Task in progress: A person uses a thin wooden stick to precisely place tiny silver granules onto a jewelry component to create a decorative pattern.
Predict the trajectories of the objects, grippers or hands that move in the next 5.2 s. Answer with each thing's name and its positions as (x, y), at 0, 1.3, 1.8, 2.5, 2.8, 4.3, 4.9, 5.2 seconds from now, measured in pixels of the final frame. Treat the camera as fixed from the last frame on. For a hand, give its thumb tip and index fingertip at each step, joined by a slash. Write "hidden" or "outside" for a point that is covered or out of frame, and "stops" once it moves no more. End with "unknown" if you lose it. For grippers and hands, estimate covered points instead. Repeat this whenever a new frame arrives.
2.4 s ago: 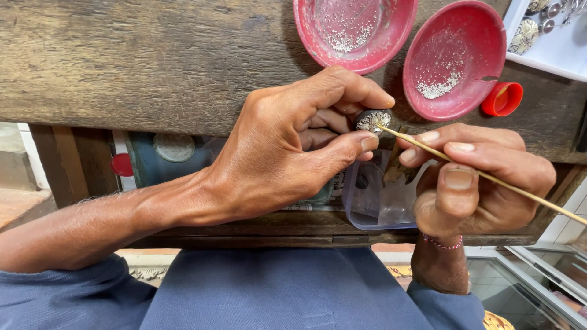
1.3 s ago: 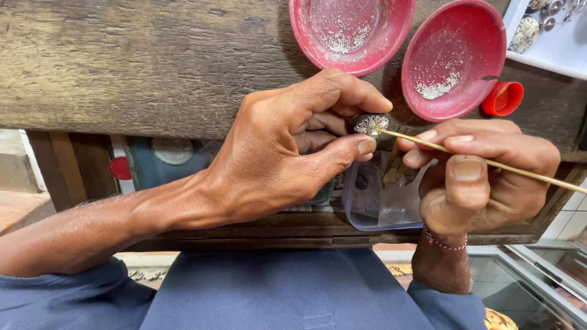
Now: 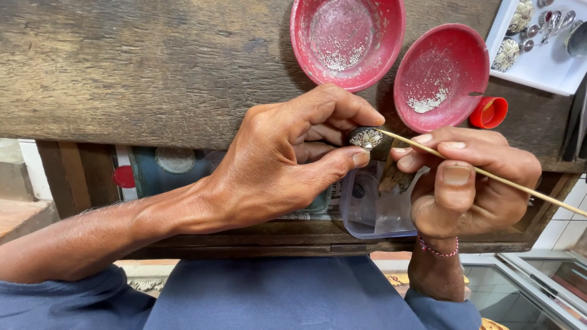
thin wooden stick: (482, 171) (473, 172) (472, 171) (474, 172) (489, 180) (509, 146) (510, 143) (515, 144)
left hand: (368, 159)/(374, 126) (364, 157)/(372, 124) (364, 158)/(371, 125) (366, 158)/(372, 124) (367, 158)/(373, 123) (364, 149)/(374, 113) stops
right hand: (459, 156)/(456, 148) (458, 161)/(450, 148) (458, 162)/(450, 151) (459, 163)/(453, 152) (470, 166)/(466, 156) (488, 124)/(479, 124) (487, 120)/(479, 120) (486, 119)/(478, 115)

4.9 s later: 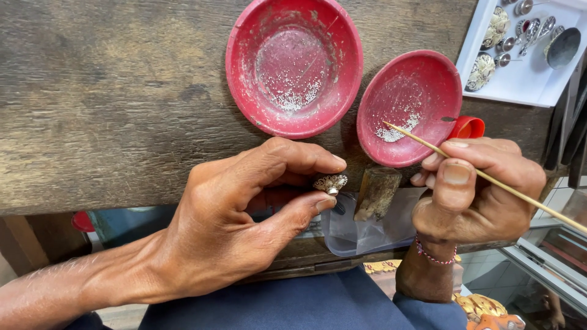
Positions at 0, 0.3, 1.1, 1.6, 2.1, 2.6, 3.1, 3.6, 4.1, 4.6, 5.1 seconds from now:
dark oval jewelry piece with silver filigree: (330, 183) (330, 184) (331, 185) (326, 192) (327, 193) stops
thin wooden stick: (486, 177) (491, 179) (494, 181) (458, 226) (455, 224) (453, 225) (451, 225) (467, 216) (461, 220) (457, 216) (456, 215)
left hand: (328, 202)/(335, 165) (329, 203)/(336, 166) (330, 205)/(337, 171) (328, 209)/(331, 180) (329, 212)/(332, 183) (330, 214)/(330, 185) (330, 213)/(330, 185) (333, 223)/(334, 185) stops
right hand: (460, 153)/(454, 148) (460, 152)/(452, 143) (465, 157)/(451, 146) (456, 226)/(456, 205) (444, 221)/(434, 198) (435, 220)/(430, 198) (436, 223)/(432, 201) (448, 211)/(446, 196) (435, 213)/(430, 194) (429, 208)/(428, 192) (430, 208)/(426, 192)

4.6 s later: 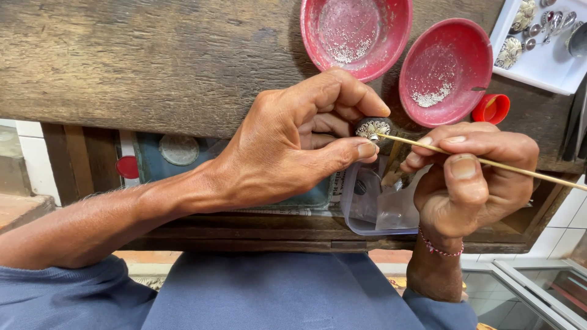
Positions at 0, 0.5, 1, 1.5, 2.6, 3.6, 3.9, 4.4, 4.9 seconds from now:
dark oval jewelry piece with silver filigree: (373, 129) (372, 129) (372, 129) (372, 128) (371, 129) (375, 147) stops
thin wooden stick: (484, 161) (483, 162) (482, 162) (481, 164) (520, 176) outside outside outside outside
left hand: (373, 151)/(381, 118) (373, 153)/(379, 115) (372, 152)/(380, 116) (373, 153)/(379, 115) (371, 152)/(378, 118) (368, 171)/(375, 134) (364, 172)/(374, 136) stops
right hand: (459, 154)/(457, 143) (459, 155)/(455, 144) (460, 156)/(454, 144) (460, 157)/(458, 145) (495, 158)/(502, 141) outside outside/(566, 125) (580, 130)/(557, 125) (578, 128)/(555, 123)

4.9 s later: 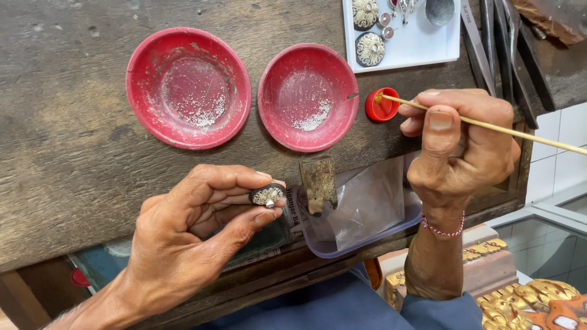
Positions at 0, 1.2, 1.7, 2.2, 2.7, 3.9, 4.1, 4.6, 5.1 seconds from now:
dark oval jewelry piece with silver filigree: (268, 195) (250, 203) (250, 204) (249, 202) (250, 203) (259, 195) stops
thin wooden stick: (485, 125) (362, 224) (365, 225) (373, 229) (372, 232) (417, 142) (413, 139) stops
left hand: (266, 222)/(261, 182) (262, 222)/(248, 192) (261, 223)/(247, 192) (260, 222)/(246, 191) (261, 222)/(248, 190) (260, 213)/(256, 180) stops
right hand: (448, 106)/(436, 102) (338, 217)/(340, 195) (333, 215)/(331, 194) (333, 207)/(326, 195) (335, 208)/(332, 202) (383, 120)/(379, 119) (380, 119)/(377, 116) stops

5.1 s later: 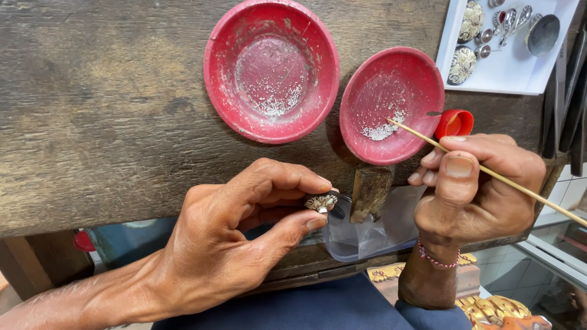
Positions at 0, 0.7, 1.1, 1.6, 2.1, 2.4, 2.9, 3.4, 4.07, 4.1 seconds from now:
dark oval jewelry piece with silver filigree: (321, 202) (321, 205) (314, 213) (314, 217) (314, 218) (314, 217) (314, 218) (324, 223) (322, 233) (322, 234)
thin wooden stick: (489, 171) (491, 174) (467, 231) (444, 244) (443, 242) (441, 243) (444, 244) (511, 249) hidden hidden
left hand: (318, 223)/(321, 187) (320, 224)/(321, 189) (318, 231)/(315, 199) (317, 237)/(314, 206) (319, 237)/(314, 206) (319, 236)/(313, 205) (319, 239)/(317, 207) (321, 246)/(324, 209) (267, 231)/(326, 196) (265, 235)/(326, 195)
right hand: (462, 145)/(447, 139) (462, 149)/(447, 139) (458, 224)/(455, 205) (422, 236)/(414, 210) (415, 231)/(409, 206) (416, 234)/(409, 206) (424, 238)/(416, 208) (500, 232)/(501, 192) outside outside

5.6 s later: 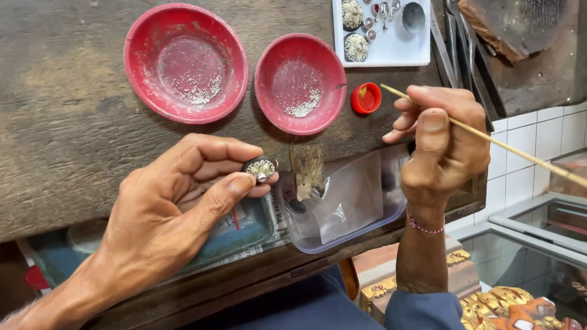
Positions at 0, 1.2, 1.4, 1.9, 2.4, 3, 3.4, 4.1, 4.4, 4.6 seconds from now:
dark oval jewelry piece with silver filigree: (260, 170) (262, 170) (262, 170) (253, 183) stops
thin wooden stick: (485, 137) (475, 123) (476, 127) (384, 160) (368, 160) stops
left hand: (244, 186)/(252, 157) (248, 187)/(255, 159) (254, 191)/(257, 159) (255, 204)/(256, 170) (252, 207)/(255, 171) stops
right hand: (435, 111)/(421, 92) (425, 101)/(409, 98) (437, 111)/(424, 105) (342, 158)/(338, 145) (318, 155)/(316, 147) (323, 154)/(324, 150) (320, 152)/(319, 151) (322, 153)/(319, 149) stops

